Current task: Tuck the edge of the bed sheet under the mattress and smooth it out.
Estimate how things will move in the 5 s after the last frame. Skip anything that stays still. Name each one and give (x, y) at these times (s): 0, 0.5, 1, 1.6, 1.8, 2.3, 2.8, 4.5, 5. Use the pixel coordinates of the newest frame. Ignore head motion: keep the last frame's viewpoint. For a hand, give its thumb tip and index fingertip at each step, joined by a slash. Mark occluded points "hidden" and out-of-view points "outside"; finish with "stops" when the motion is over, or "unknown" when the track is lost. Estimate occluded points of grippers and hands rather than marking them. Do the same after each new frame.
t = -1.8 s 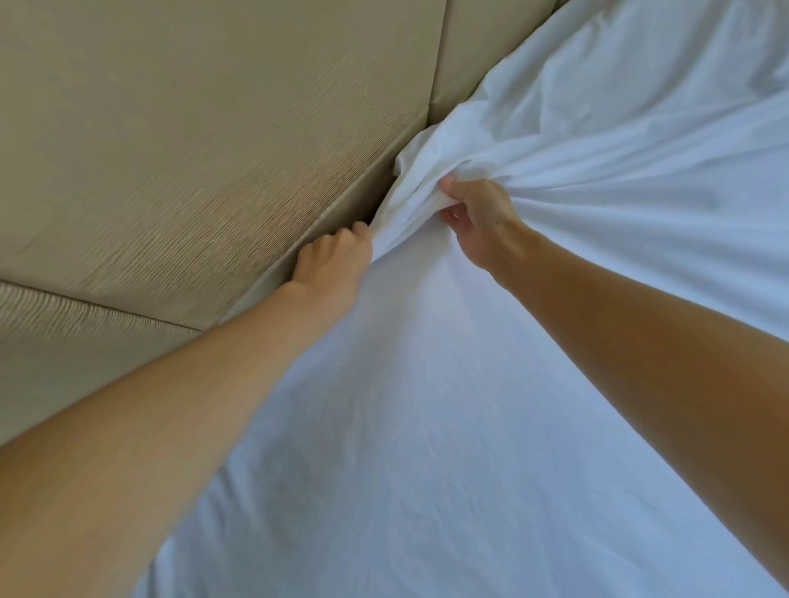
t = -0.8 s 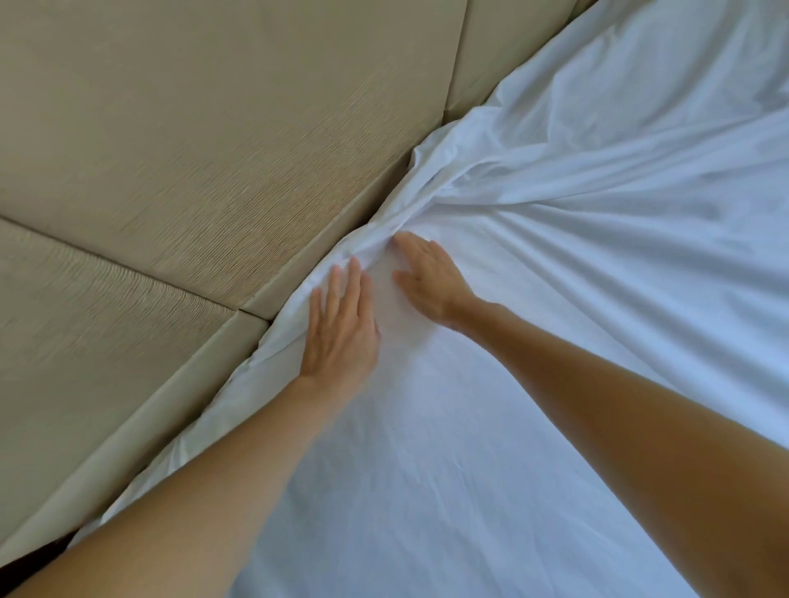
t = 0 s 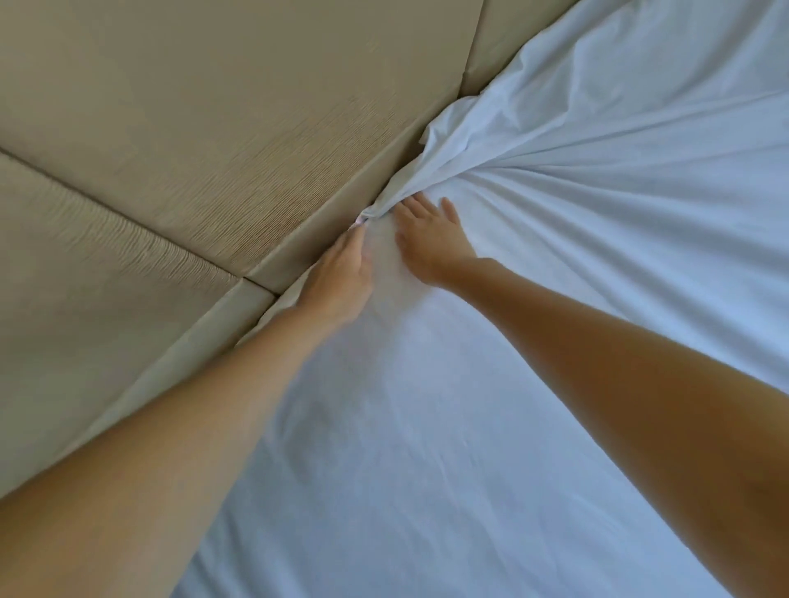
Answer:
white bed sheet: (493, 376) (471, 385) (465, 397) (496, 391) (517, 344) (525, 274) (544, 255) (527, 240) (538, 280)
left hand: (364, 252)/(362, 222) (345, 289)/(327, 271) (296, 319)/(280, 329) (338, 280)/(349, 275) (404, 226)/(414, 215) (440, 172)/(455, 163) (452, 179)/(475, 164) (479, 155)/(484, 127) (415, 219)/(406, 200)
right hand: (403, 228)/(391, 193) (354, 269)/(348, 231) (353, 288)/(334, 247) (432, 264)/(411, 220) (509, 202)/(497, 186) (477, 115)/(506, 123) (516, 83)/(533, 59) (512, 100)/(508, 99) (506, 129)/(512, 127)

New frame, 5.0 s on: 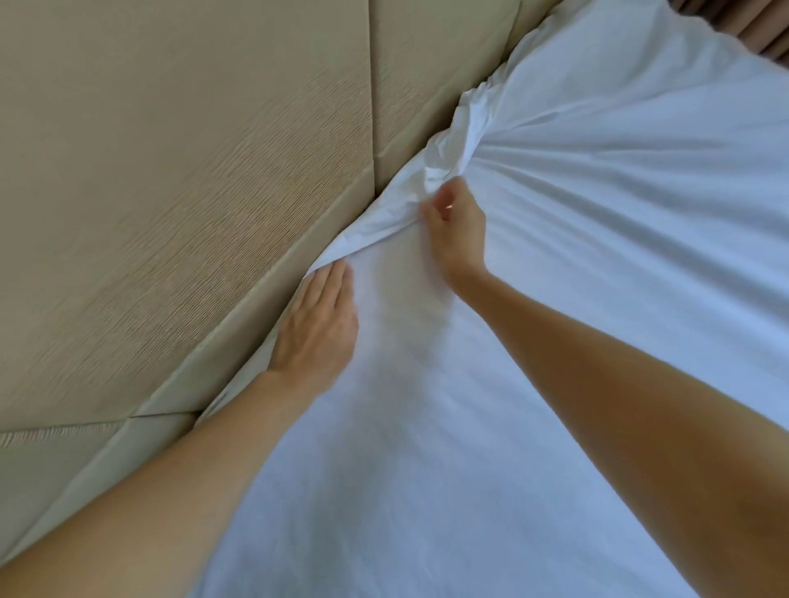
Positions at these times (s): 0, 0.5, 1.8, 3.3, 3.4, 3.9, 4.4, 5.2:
white bed sheet: (487, 358) (481, 355) (466, 399) (511, 305) (507, 301) (503, 309) (499, 295) (516, 270)
left hand: (346, 307)/(338, 283) (363, 273)/(363, 250) (318, 290)/(323, 280) (416, 189)/(418, 165) (415, 191)/(416, 169) (424, 200)/(422, 168) (424, 181)/(418, 193) (445, 174)/(434, 150)
right hand: (430, 205)/(435, 203) (400, 225)/(390, 193) (387, 271)/(367, 234) (441, 170)/(424, 157) (437, 166)/(421, 156) (447, 177)/(440, 140) (439, 151)/(433, 158) (460, 132)/(438, 143)

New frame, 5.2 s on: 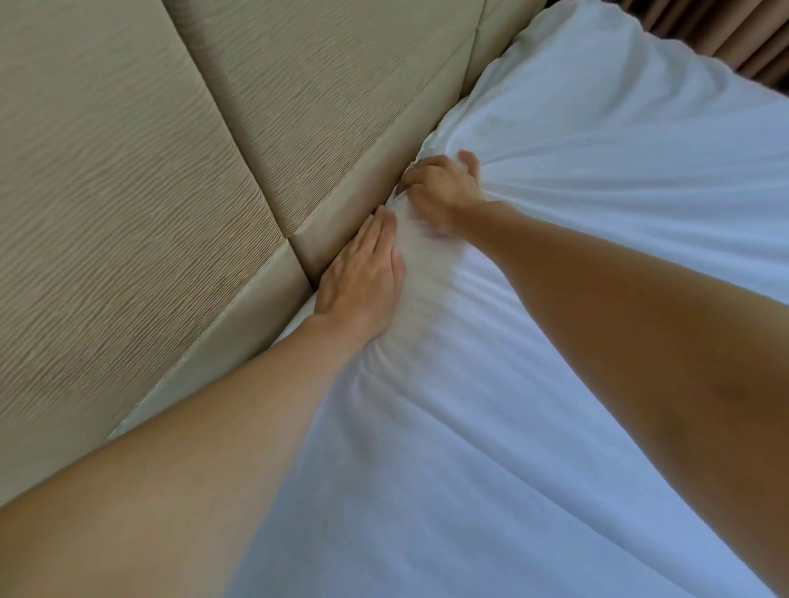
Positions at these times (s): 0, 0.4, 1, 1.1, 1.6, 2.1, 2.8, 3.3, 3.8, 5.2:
white bed sheet: (493, 339) (477, 345) (507, 314) (501, 323) (490, 325) (509, 361) (678, 481) outside outside outside
left hand: (397, 238)/(385, 205) (408, 217)/(403, 174) (408, 202)/(408, 200) (417, 189)/(408, 182) (429, 182)/(430, 158) (428, 167)/(423, 129) (495, 553)/(463, 462) outside outside unknown
right hand: (417, 181)/(394, 191) (454, 169)/(430, 155) (436, 156)/(428, 157) (437, 153)/(425, 154) (448, 148)/(430, 137) (535, 177)/(506, 120) outside/(657, 514) outside outside unknown

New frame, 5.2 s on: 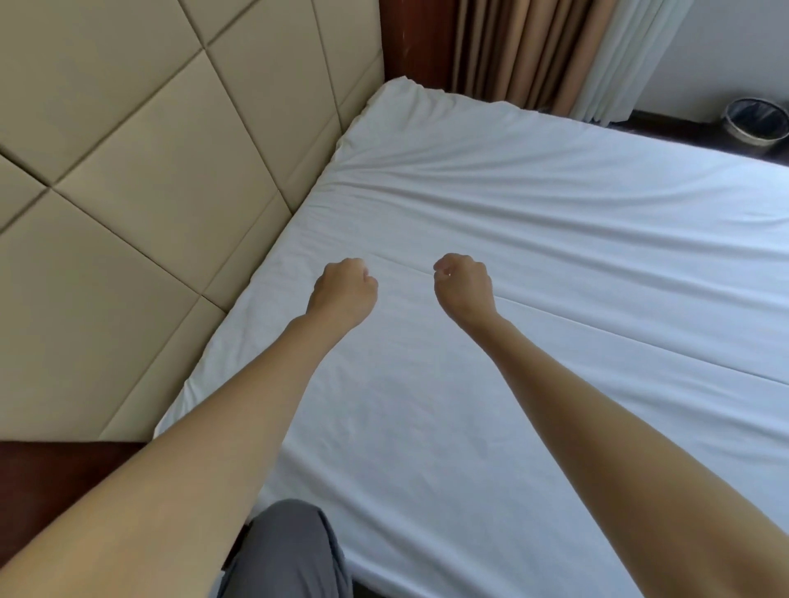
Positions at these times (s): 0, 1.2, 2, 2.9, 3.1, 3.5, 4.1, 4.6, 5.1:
white bed sheet: (536, 314) (418, 281) (440, 268) (432, 260) (434, 253) (417, 260) (435, 245) (434, 238) (428, 265)
left hand: (355, 276)/(362, 284) (348, 149)/(341, 142) (352, 136)/(350, 140) (343, 141)/(345, 140) (337, 124)/(342, 124) (346, 141)/(352, 134) (330, 154)/(331, 148) (340, 156)/(343, 151) (348, 166)/(338, 162)
right hand: (454, 276)/(445, 274) (372, 154)/(369, 147) (374, 148)/(373, 146) (374, 143)/(369, 141) (374, 131)/(368, 129) (374, 141)/(369, 140) (354, 141)/(349, 127) (350, 129)/(350, 127) (362, 142)/(365, 125)

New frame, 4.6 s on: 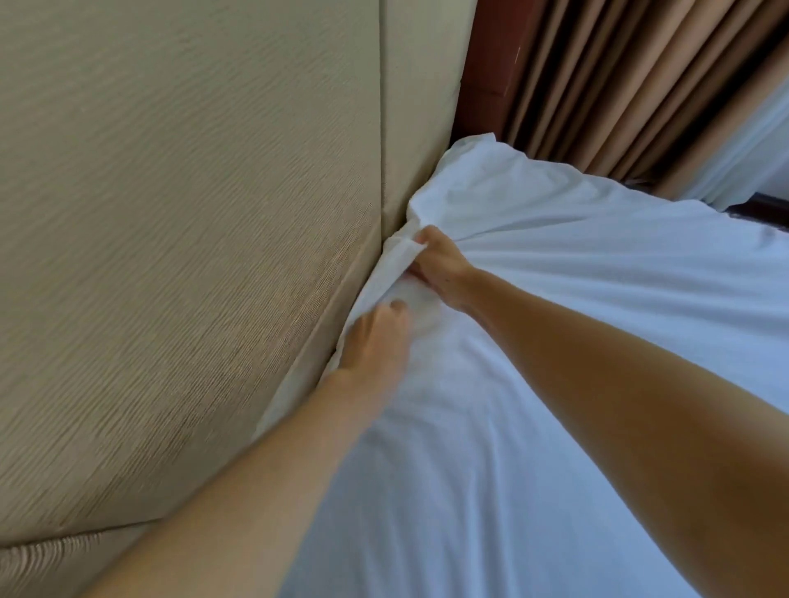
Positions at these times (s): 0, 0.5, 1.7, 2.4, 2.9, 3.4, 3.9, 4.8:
white bed sheet: (505, 395) (496, 460) (481, 438) (488, 436) (495, 385) (530, 396) (551, 389) (536, 331)
left hand: (382, 322)/(387, 306) (404, 354)/(369, 323) (352, 355)/(347, 335) (361, 336)/(353, 295) (379, 298)/(378, 295) (389, 293)/(399, 264) (513, 257)/(505, 219) (500, 221)/(465, 199)
right hand: (403, 253)/(403, 249) (436, 290)/(444, 250) (381, 302)/(374, 289) (423, 289)/(404, 235) (400, 255)/(387, 257) (511, 265)/(499, 245) (587, 281)/(626, 260) (578, 255)/(612, 239)

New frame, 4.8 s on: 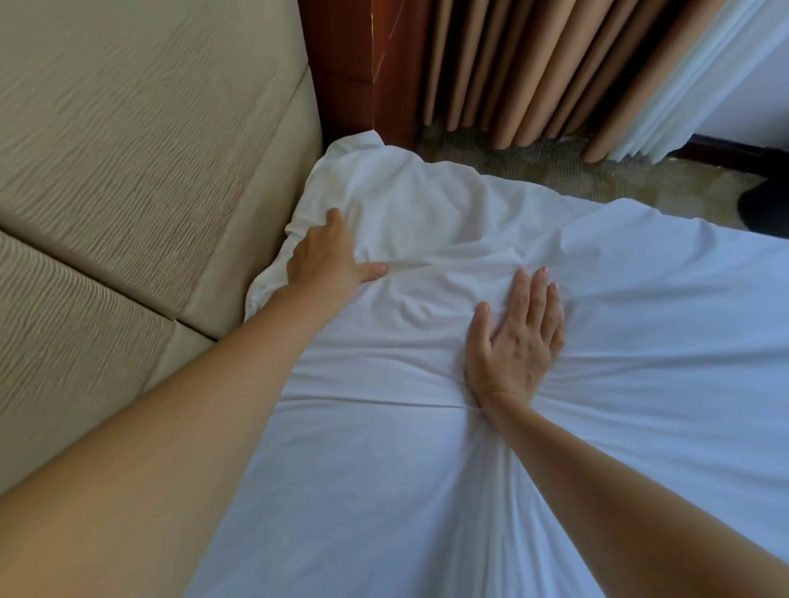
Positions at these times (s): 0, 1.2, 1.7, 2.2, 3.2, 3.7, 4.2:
white bed sheet: (444, 407) (422, 359) (424, 361) (453, 374) (433, 337) (437, 331) (436, 321)
left hand: (387, 262)/(341, 235) (319, 195)/(331, 197) (315, 192)/(310, 175) (309, 198)/(308, 194) (340, 173)/(333, 171) (342, 144)/(323, 124) (318, 147)/(328, 138)
right hand: (486, 303)/(528, 268) (450, 281)/(467, 228) (447, 276)/(450, 236) (422, 272)/(424, 210) (435, 262)/(440, 217) stops

